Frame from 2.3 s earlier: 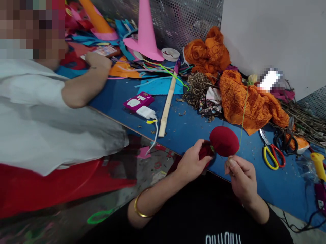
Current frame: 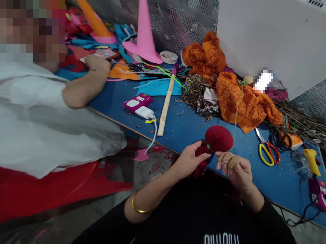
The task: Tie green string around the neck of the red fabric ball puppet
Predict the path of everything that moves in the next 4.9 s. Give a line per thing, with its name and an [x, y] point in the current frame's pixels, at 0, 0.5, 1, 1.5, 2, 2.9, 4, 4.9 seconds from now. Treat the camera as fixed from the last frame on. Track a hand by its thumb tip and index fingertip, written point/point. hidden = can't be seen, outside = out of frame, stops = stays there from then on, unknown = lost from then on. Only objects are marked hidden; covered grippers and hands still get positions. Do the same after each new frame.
red fabric ball puppet on a stick: [219, 140] [216, 139] [218, 144] [224, 164] [222, 150] [218, 138] [225, 162] [215, 137]
green string bundle: [236, 115] [236, 119] [236, 118] [236, 113] [235, 114] [238, 115] [236, 109] [235, 107]
left hand: [211, 154]/[212, 144] [208, 153]/[207, 144] [206, 157]/[205, 152] [207, 172]/[208, 167] [210, 162]/[211, 156] [209, 153]/[209, 144] [207, 171]/[211, 165] [205, 150]/[207, 141]
right hand: [235, 165]/[227, 176] [221, 164]/[219, 178] [214, 167]/[212, 179] [206, 140]/[206, 146] [217, 141]/[212, 139] [220, 160]/[222, 173] [211, 138]/[209, 143] [214, 147]/[212, 157]

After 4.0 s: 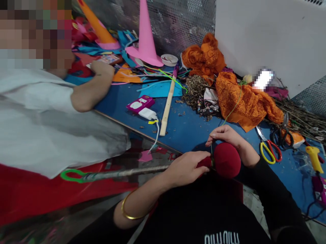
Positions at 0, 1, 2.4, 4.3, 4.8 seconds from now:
red fabric ball puppet on a stick: [226, 160] [214, 135] [219, 140] [219, 140] [219, 136]
left hand: [208, 168]/[212, 162] [205, 148]/[207, 139] [209, 153]/[209, 149] [207, 153]/[210, 144] [209, 150]/[211, 145]
right hand: [211, 136]/[209, 141] [215, 145]/[213, 155] [219, 153]/[216, 166] unknown

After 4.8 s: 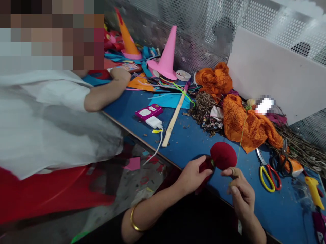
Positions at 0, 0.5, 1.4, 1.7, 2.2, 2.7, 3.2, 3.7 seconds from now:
red fabric ball puppet on a stick: [223, 156] [222, 159] [221, 160] [226, 180] [228, 180] [220, 156] [222, 151] [224, 157]
left hand: [211, 170]/[213, 165] [213, 173]/[215, 166] [212, 179]/[211, 178] [209, 187]/[212, 183] [207, 188]/[215, 172] [211, 171]/[213, 161] [218, 168]/[216, 160] [216, 173]/[216, 163]
right hand: [231, 189]/[226, 196] [221, 181]/[221, 198] [219, 177]/[214, 186] [213, 157]/[210, 162] [216, 159]/[216, 165] [220, 172]/[220, 173] [231, 188]/[227, 199] [224, 180]/[223, 196]

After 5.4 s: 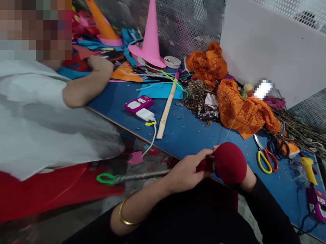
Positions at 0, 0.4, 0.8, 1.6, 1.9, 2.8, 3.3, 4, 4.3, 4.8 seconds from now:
red fabric ball puppet on a stick: [229, 163] [215, 139] [220, 141] [219, 145] [216, 147] [226, 175] [227, 169] [215, 140] [221, 143] [220, 145]
left hand: [211, 174]/[217, 157] [205, 154]/[207, 145] [210, 155]/[210, 152] [209, 158]/[209, 149] [209, 163]/[211, 160] [209, 181]/[212, 172] [204, 175]/[213, 159] [205, 153]/[206, 147] [213, 158]/[212, 152] [209, 158]/[209, 151]

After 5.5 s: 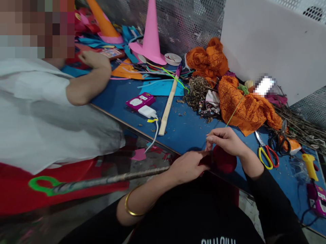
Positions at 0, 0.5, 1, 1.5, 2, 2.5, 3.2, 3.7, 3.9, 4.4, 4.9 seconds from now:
red fabric ball puppet on a stick: [224, 160] [228, 163] [215, 135] [219, 139] [219, 141] [214, 157] [226, 163] [216, 137] [217, 138] [218, 139] [219, 140]
green string bundle: [236, 109] [236, 112] [239, 111] [240, 109] [241, 109] [241, 104] [241, 100] [242, 98] [242, 98] [239, 122] [247, 138]
left hand: [207, 165]/[209, 163] [206, 169]/[213, 157] [205, 150]/[206, 143] [210, 154]/[211, 147] [210, 154]/[208, 147] [208, 160]/[209, 156] [205, 170]/[214, 154] [208, 151]/[207, 146] [210, 151]/[210, 145] [212, 154]/[211, 146] [210, 154]/[209, 146]
right hand: [205, 138]/[210, 149] [209, 138]/[214, 146] [217, 153]/[216, 160] [221, 156]/[217, 169] [217, 161]/[216, 175] [207, 144]/[210, 156] [208, 144]/[212, 150] [219, 148]/[216, 151] [225, 166]/[220, 173] [218, 158]/[216, 171] [214, 163]/[214, 177]

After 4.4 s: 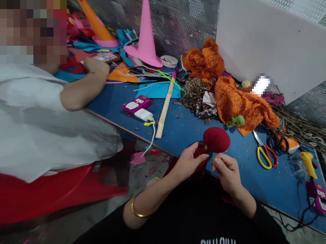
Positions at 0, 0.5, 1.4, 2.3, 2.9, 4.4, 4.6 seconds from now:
red fabric ball puppet on a stick: [215, 140] [217, 141] [223, 162] [217, 148] [216, 142] [220, 163] [225, 162]
green string bundle: [236, 122] [244, 138] [247, 140] [244, 138] [241, 140] [245, 142] [246, 139]
left hand: [210, 155]/[209, 147] [208, 155]/[207, 147] [206, 170]/[208, 164] [206, 163]/[206, 157] [211, 159]/[210, 152] [206, 168]/[208, 165] [208, 170]/[209, 166]
right hand: [215, 159]/[214, 172] [211, 165]/[212, 179] [206, 140]/[208, 148] [217, 148]/[214, 153] [221, 161]/[219, 172] [204, 146]/[207, 157] [202, 146]/[209, 152]

